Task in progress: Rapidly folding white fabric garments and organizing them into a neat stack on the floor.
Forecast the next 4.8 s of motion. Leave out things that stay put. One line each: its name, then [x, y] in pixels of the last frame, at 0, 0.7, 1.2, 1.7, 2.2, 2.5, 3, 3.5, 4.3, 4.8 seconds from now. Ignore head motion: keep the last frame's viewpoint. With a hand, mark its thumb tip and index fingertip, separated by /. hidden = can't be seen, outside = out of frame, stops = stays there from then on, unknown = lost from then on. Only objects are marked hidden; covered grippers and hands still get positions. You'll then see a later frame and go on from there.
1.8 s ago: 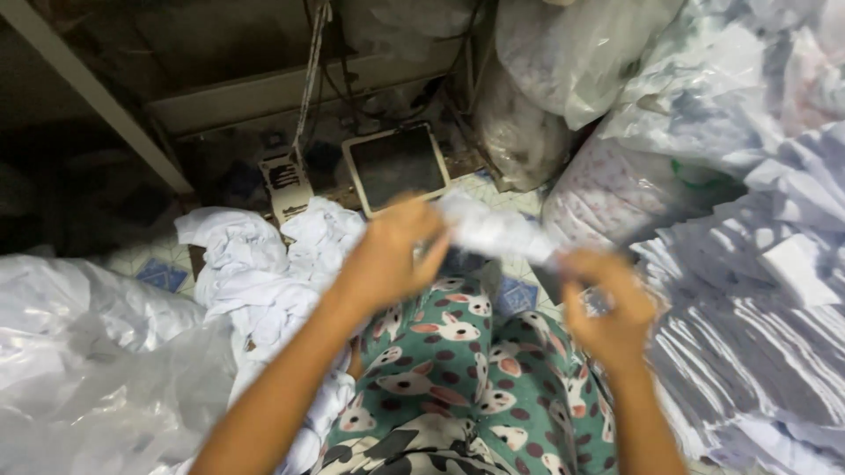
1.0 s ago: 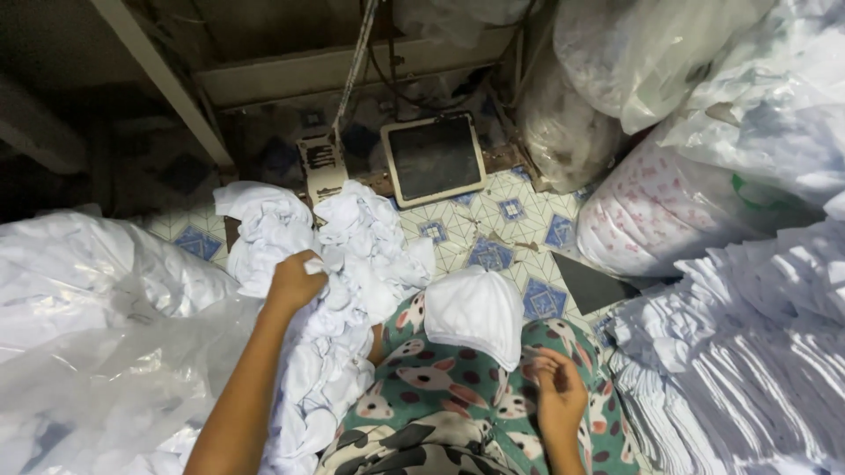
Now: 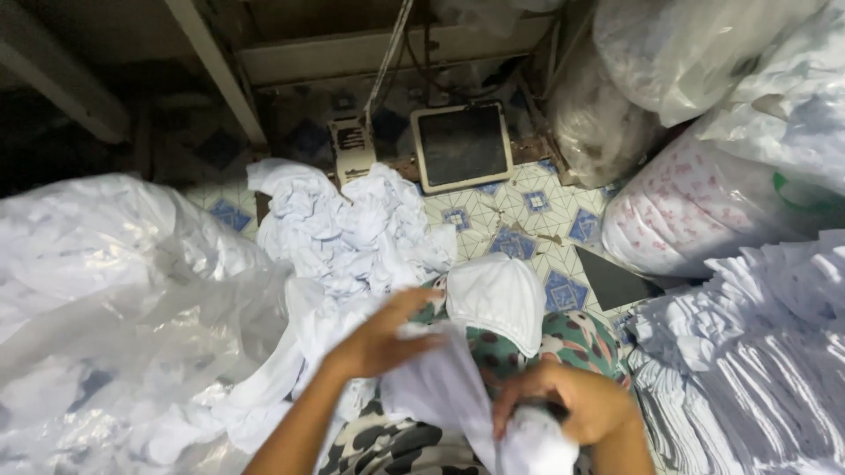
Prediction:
small white pants: [469, 402] [454, 452] [632, 471] [616, 281] [514, 287] [508, 296] [505, 307] stops
small white pants: hidden hidden hidden hidden hidden hidden [370, 360] [442, 333] [473, 412] [537, 412]
left hand: [436, 347]/[445, 303] [438, 403]/[431, 390] [489, 319]/[471, 308] [576, 167]/[573, 156] [444, 321]/[446, 315] [439, 326]/[446, 318] [389, 342]/[378, 322] [415, 337]/[405, 312] [451, 367]/[450, 359] [443, 316]/[421, 322]
right hand: [538, 423]/[505, 397] [485, 391]/[479, 377] outside/[827, 472] [740, 276]/[740, 243] [537, 360]/[533, 345] [538, 365]/[537, 348] [540, 361]/[536, 344] [503, 353]/[494, 317] [500, 392]/[497, 371] outside/[680, 463]

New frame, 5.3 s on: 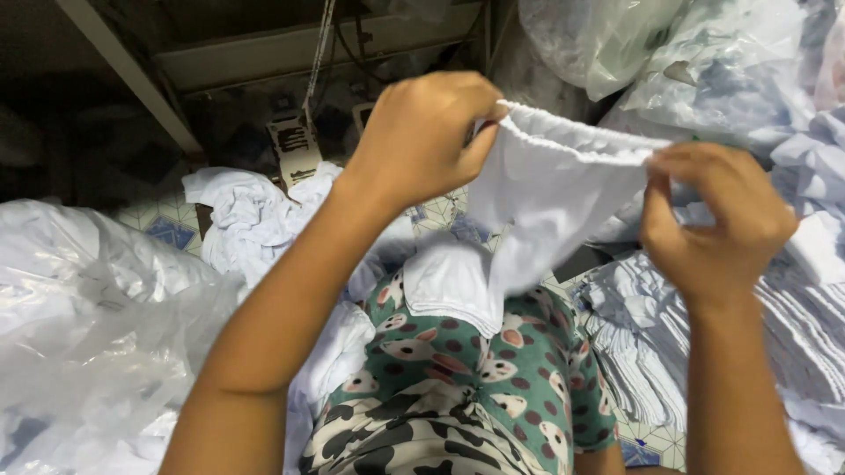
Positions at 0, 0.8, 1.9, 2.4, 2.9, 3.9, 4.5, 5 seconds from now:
small white pants: [548, 198] [459, 249] [459, 249] [459, 249] [459, 249] hidden hidden hidden
small white pants: hidden hidden hidden [496, 334] [533, 377] [449, 254] [440, 268] [440, 268]
small white pants: hidden hidden hidden hidden hidden hidden [318, 334] [385, 348]
left hand: [479, 131]/[483, 119] [378, 330]/[362, 286] [472, 313]/[435, 303] [433, 281]/[410, 269] [427, 260]/[414, 247] [405, 304]/[409, 297] [333, 301]/[327, 299] [390, 338]/[393, 325]
right hand: [657, 176]/[657, 167] [494, 334]/[496, 316] [458, 346]/[471, 320] [591, 331]/[597, 296] [811, 427]/[807, 413] [496, 321]/[494, 314] [517, 317]/[515, 298] [429, 348]/[424, 319]

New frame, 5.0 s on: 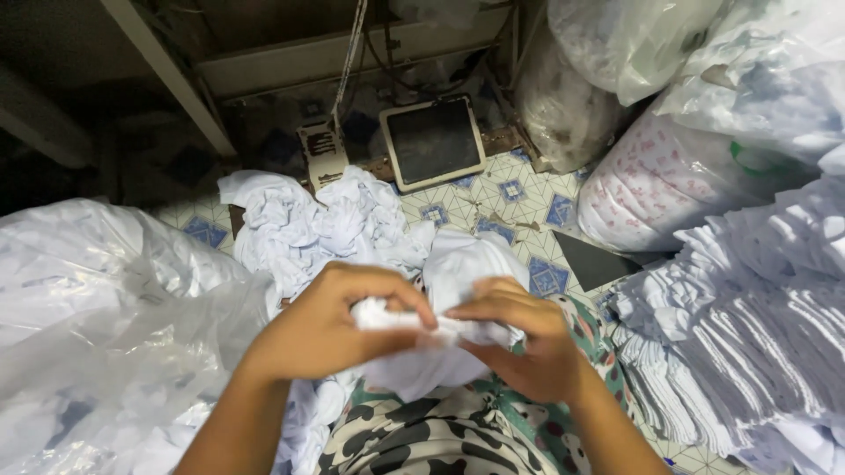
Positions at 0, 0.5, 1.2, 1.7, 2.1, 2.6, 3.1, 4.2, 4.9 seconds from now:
small white pants: [420, 350] [398, 410] [564, 176] [476, 263] [478, 264] [473, 265] [473, 265] [473, 265] hidden
small white pants: hidden hidden hidden hidden hidden [381, 308] [446, 333] [507, 195] [475, 252]
left hand: [424, 340]/[427, 327] outside [503, 104]/[510, 96] [436, 298]/[439, 291] [427, 301]/[425, 285] [376, 318]/[371, 301] [415, 379]/[407, 355] [451, 231]/[451, 218] [457, 277]/[461, 268]
right hand: [461, 351]/[457, 322] outside/[535, 444] [706, 154]/[706, 133] [528, 316]/[521, 306] [527, 324]/[520, 311] [468, 354]/[471, 318] [474, 379]/[501, 369] [566, 254]/[559, 251] [466, 274]/[474, 279]

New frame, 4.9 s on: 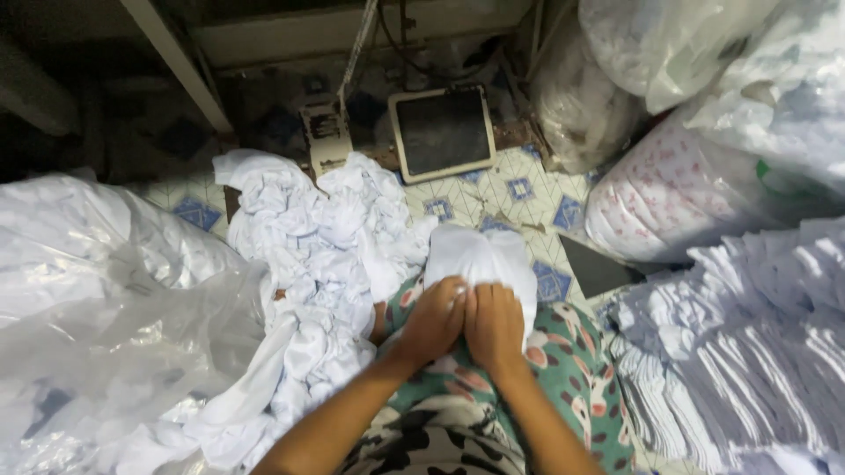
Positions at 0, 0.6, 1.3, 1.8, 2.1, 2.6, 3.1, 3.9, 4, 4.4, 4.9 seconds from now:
small white pants: hidden [339, 291] [449, 349] [451, 396] [474, 432] outside [556, 201] [516, 312] stops
small white pants: hidden hidden [360, 440] [371, 470] [371, 470] [371, 470] [371, 470] [385, 384] [382, 386] [494, 399] outside
left hand: [462, 293]/[466, 283] [336, 292]/[333, 304] [313, 458]/[312, 434] [431, 359]/[434, 310] [458, 373]/[441, 366] [482, 326]/[471, 304] [478, 206]/[479, 200] [401, 337]/[411, 316] [413, 346]/[420, 335] [450, 379]/[442, 368] [535, 429]/[517, 414]
right hand: [470, 290]/[478, 294] [474, 308]/[482, 294] [554, 362]/[548, 346] [488, 368]/[490, 334] [507, 388]/[524, 384] [725, 407]/[713, 388] [617, 248]/[634, 232] [423, 382]/[433, 377] [422, 386]/[421, 377] [545, 404]/[555, 391] outside

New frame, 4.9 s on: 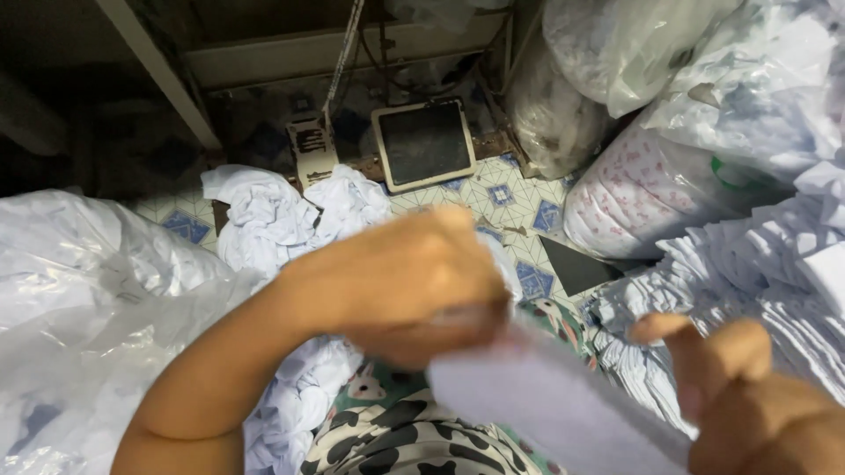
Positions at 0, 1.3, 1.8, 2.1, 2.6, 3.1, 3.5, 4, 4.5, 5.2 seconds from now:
small white pants: [554, 402] [543, 277] [492, 205] [461, 255] [461, 250] [455, 239] stops
small white pants: hidden hidden hidden hidden hidden hidden hidden hidden [259, 95] [348, 227]
bunch of crumpled white garments: [257, 208] [257, 208] [257, 208] [257, 208] [257, 208] [259, 187] [258, 180] [284, 190] hidden hidden
left hand: [492, 334]/[482, 335] [459, 185]/[441, 179] [449, 233]/[449, 220] [419, 279]/[429, 276] [454, 270]/[460, 266] [305, 210]/[260, 165] [280, 226]/[274, 163] [291, 229]/[287, 189] [332, 258]/[354, 228] [293, 283]/[310, 276]
right hand: [745, 455]/outside [705, 304]/[705, 287] [548, 254]/[550, 243] [510, 307]/[507, 296] [457, 272]/[469, 270] [452, 286]/[465, 270] [448, 273]/[462, 257] [444, 270]/[457, 256] [398, 287]/[403, 242] [497, 278]/[495, 223]

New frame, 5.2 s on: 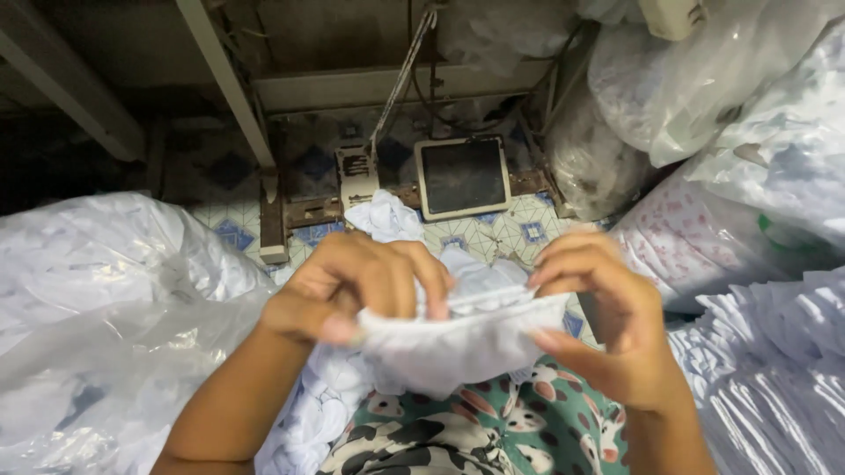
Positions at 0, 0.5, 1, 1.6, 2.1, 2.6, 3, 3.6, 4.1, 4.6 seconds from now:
small white pants: [456, 343] [582, 380] [585, 272] [495, 277] [489, 281] [491, 277] [491, 277] [491, 277] [491, 277] hidden
small white pants: hidden hidden hidden hidden hidden [410, 354] [447, 333] [578, 416] [580, 232] [491, 263]
left hand: [354, 335]/[369, 328] [464, 346]/[450, 354] [532, 193]/[524, 181] [458, 296]/[460, 290] [446, 308]/[454, 301] [420, 349]/[423, 340] [441, 340]/[436, 326] [407, 312]/[396, 310] [540, 151]/[546, 139] [455, 298]/[453, 288]
right hand: [544, 339]/[547, 284] [700, 413]/[689, 408] [715, 223]/[740, 219] [546, 329]/[540, 322] [538, 334]/[533, 320] [484, 353]/[481, 337] [448, 339]/[456, 313] [840, 377]/[840, 367] [738, 188]/[745, 166] [540, 314]/[546, 306]

